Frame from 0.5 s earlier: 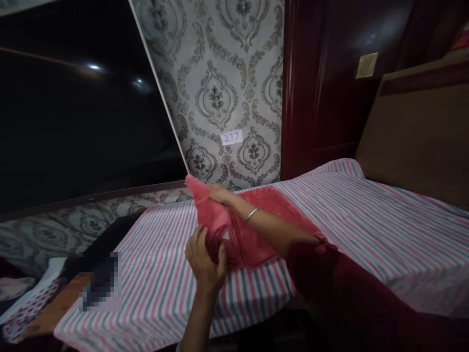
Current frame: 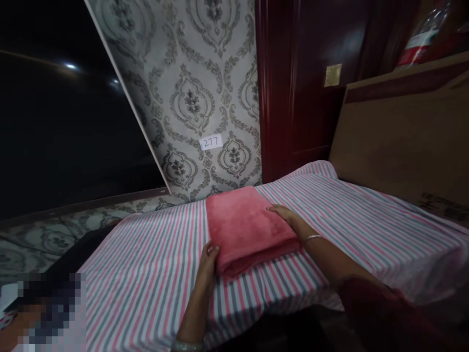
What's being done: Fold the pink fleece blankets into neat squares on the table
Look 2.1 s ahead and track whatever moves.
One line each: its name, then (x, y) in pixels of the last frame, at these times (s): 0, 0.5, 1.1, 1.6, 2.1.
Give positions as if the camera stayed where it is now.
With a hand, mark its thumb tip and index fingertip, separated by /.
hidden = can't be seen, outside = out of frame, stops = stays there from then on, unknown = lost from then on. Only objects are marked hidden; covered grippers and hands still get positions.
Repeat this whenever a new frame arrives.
left hand: (217, 243)/(214, 239) (223, 241)/(215, 236) (228, 237)/(213, 233) (231, 239)/(211, 234) (216, 237)/(210, 228)

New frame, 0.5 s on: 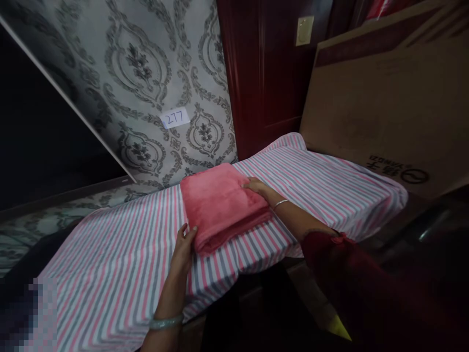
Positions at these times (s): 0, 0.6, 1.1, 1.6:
left hand: (196, 226)/(188, 222) (201, 221)/(186, 219) (203, 223)/(184, 221) (186, 224)/(180, 216)
right hand: (239, 185)/(238, 183) (245, 191)/(250, 193) (252, 194)/(254, 193) (245, 200)/(242, 190)

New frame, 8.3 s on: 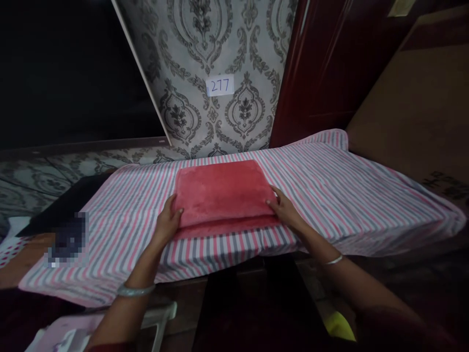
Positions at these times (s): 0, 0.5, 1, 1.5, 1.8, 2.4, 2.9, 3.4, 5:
pink fleece blanket: (224, 197) (223, 197) (224, 199) (224, 199) (224, 199) (221, 199) (222, 200) (221, 201) (225, 207)
left hand: (182, 208)/(176, 195) (173, 217)/(168, 208) (163, 231)/(166, 221) (179, 231)/(180, 219) (179, 223)/(182, 217) (172, 223)/(172, 227) (168, 222)/(172, 225) (168, 222)/(171, 227) (179, 192)/(178, 193)

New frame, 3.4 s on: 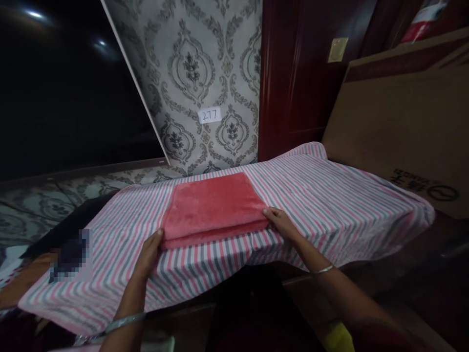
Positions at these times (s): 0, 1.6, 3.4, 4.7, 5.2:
pink fleece blanket: (213, 207) (220, 216) stops
left hand: (167, 228)/(170, 235) (178, 205)/(177, 207) (176, 198)/(173, 201) (174, 237)/(165, 228) (164, 231)/(150, 224)
right hand: (263, 209)/(267, 219) (254, 195)/(256, 197) (251, 190)/(255, 185) (264, 223)/(262, 210) (271, 212)/(267, 201)

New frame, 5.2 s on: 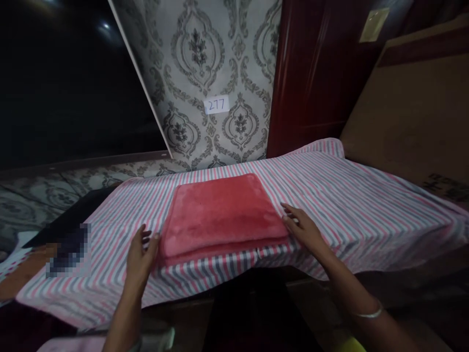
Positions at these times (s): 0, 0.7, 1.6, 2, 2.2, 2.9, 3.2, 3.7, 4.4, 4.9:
left hand: (162, 230)/(149, 220) (212, 197)/(207, 187) (203, 194)/(194, 188) (200, 181)/(196, 179) (201, 185)/(196, 184) (201, 183)/(194, 179) (220, 213)/(215, 198) (208, 222)/(206, 208) (179, 247)/(173, 227) (232, 248)/(231, 227)
right hand: (280, 215)/(277, 202) (233, 190)/(236, 180) (233, 190)/(236, 181) (229, 174)/(232, 173) (231, 180)/(235, 180) (233, 182)/(237, 176) (232, 206)/(234, 192) (244, 211)/(243, 199) (274, 241)/(270, 220) (242, 246)/(236, 226)

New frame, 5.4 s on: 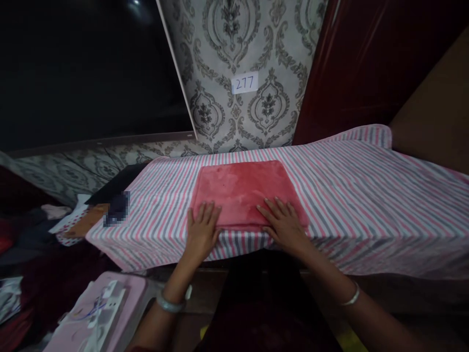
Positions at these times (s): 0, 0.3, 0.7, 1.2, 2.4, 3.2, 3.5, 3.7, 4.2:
left hand: (219, 227)/(221, 207) (187, 225)/(182, 212) (194, 223)/(193, 218) (189, 222)/(190, 220) (213, 213)/(212, 198) (231, 176)/(227, 167) (231, 177)/(226, 167) (231, 175)/(226, 166) (246, 182)/(243, 172)
right hand: (264, 225)/(257, 207) (284, 218)/(282, 202) (292, 222)/(292, 206) (294, 222)/(292, 208) (271, 220)/(268, 204) (246, 174)/(249, 164) (246, 174)/(249, 164) (247, 172)/(249, 163) (252, 176)/(251, 166)

